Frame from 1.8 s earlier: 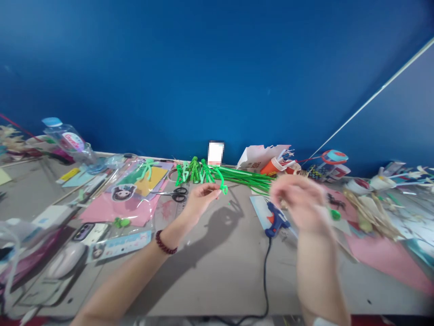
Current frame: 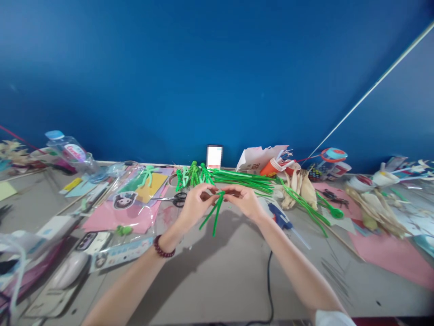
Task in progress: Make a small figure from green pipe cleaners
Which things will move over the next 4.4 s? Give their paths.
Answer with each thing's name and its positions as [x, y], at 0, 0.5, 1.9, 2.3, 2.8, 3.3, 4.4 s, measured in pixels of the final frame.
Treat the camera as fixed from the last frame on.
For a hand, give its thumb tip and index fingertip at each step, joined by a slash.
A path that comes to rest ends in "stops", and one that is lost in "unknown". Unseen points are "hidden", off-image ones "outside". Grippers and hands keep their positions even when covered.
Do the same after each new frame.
left hand: [220, 194]/[219, 192] [219, 196]/[220, 196] [220, 198]/[221, 194] [216, 197]/[225, 193] [219, 201]/[225, 195] [218, 200]/[220, 199] [210, 193]/[216, 194]
right hand: [224, 196]/[221, 191] [223, 197]/[222, 194] [224, 192]/[225, 191] [222, 195]/[225, 189] [227, 198]/[224, 189] [223, 203]/[220, 193] [222, 203]/[216, 205]

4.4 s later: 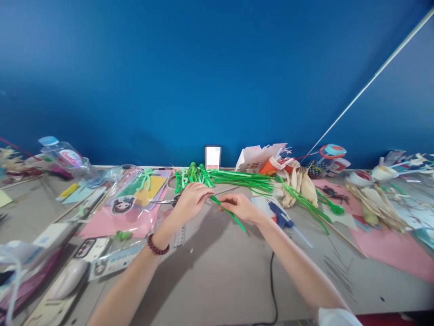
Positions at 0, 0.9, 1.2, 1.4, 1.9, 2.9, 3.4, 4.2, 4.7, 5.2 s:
green pipe cleaner figure: [220, 204] [221, 205] [216, 195] [216, 193] [216, 194] [217, 198] [217, 198] [217, 198] [217, 195] [220, 200]
left hand: [209, 194]/[215, 195] [219, 198]/[222, 192] [218, 197]/[222, 190] [217, 196]/[220, 192] [218, 195]/[217, 192] [219, 196]/[219, 194] [222, 199]/[217, 191] [219, 196]/[219, 196] stops
right hand: [222, 204]/[216, 206] [221, 202]/[219, 197] [222, 203]/[218, 194] [221, 199]/[218, 198] [219, 203]/[219, 194] [218, 202]/[223, 198] [223, 195]/[222, 193] stops

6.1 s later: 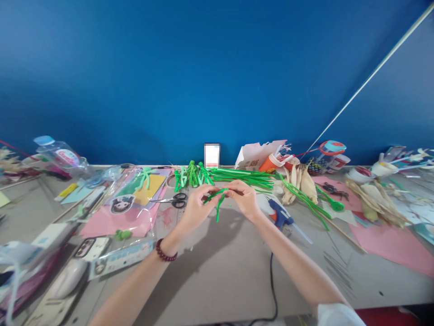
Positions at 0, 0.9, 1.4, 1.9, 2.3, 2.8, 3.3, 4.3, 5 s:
green pipe cleaner figure: [220, 196] [211, 204] [211, 203] [220, 199] [222, 197] [219, 198] [217, 194] [218, 198] [221, 201]
right hand: [224, 192]/[222, 189] [225, 218]/[215, 215] unknown

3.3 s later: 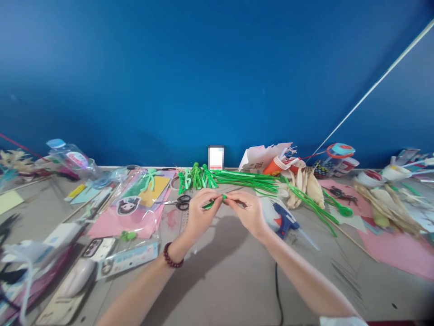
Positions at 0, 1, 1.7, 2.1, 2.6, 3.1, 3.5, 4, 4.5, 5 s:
green pipe cleaner figure: [222, 198] [224, 202] [226, 204] [228, 206] [229, 201] [230, 198] [230, 198] [232, 203] [230, 210] [230, 212]
left hand: [221, 199]/[223, 201] [226, 200]/[225, 198] [227, 201]/[229, 195] [226, 200]/[226, 200] [225, 197]/[224, 197] [224, 200]/[226, 199] [225, 200]/[227, 199] [225, 199]/[226, 196] [223, 210]/[232, 203] [223, 213]/[230, 206]
right hand: [227, 201]/[224, 198] [229, 197]/[233, 194] [231, 202]/[229, 200] [231, 204]/[229, 202] [230, 197]/[227, 199] [232, 196]/[228, 198] [232, 196]/[229, 198] [232, 199]/[227, 197] [233, 202]/[223, 197] [231, 202]/[224, 203]

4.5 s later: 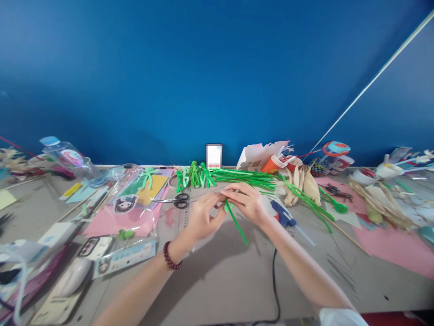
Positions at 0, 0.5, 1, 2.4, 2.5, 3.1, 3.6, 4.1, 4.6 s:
left hand: [221, 207]/[230, 200] [220, 210]/[228, 203] [224, 200]/[228, 201] [222, 197]/[223, 191] [220, 196]/[223, 192] [219, 195]/[222, 193] [218, 196]/[223, 195] [220, 197]/[223, 196] [220, 198]/[222, 200]

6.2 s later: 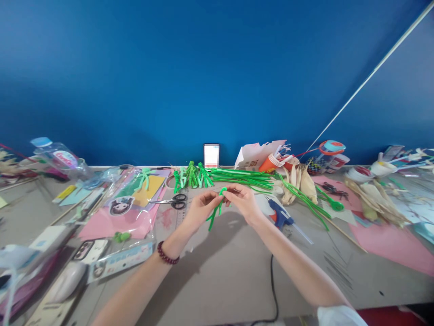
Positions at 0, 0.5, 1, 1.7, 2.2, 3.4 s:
green pipe cleaner figure: [220, 200] [221, 205] [230, 205] [228, 207] [228, 207] [221, 203]
left hand: [223, 197]/[222, 201] [229, 204]/[229, 207] [236, 216]/[235, 220] [230, 228]/[229, 232] [229, 231]/[226, 235] [227, 203]/[222, 213]
right hand: [224, 193]/[224, 190] [224, 193]/[219, 195] [229, 187]/[225, 192] [230, 186]/[225, 190] [230, 185]/[226, 191] [226, 198]/[219, 195]

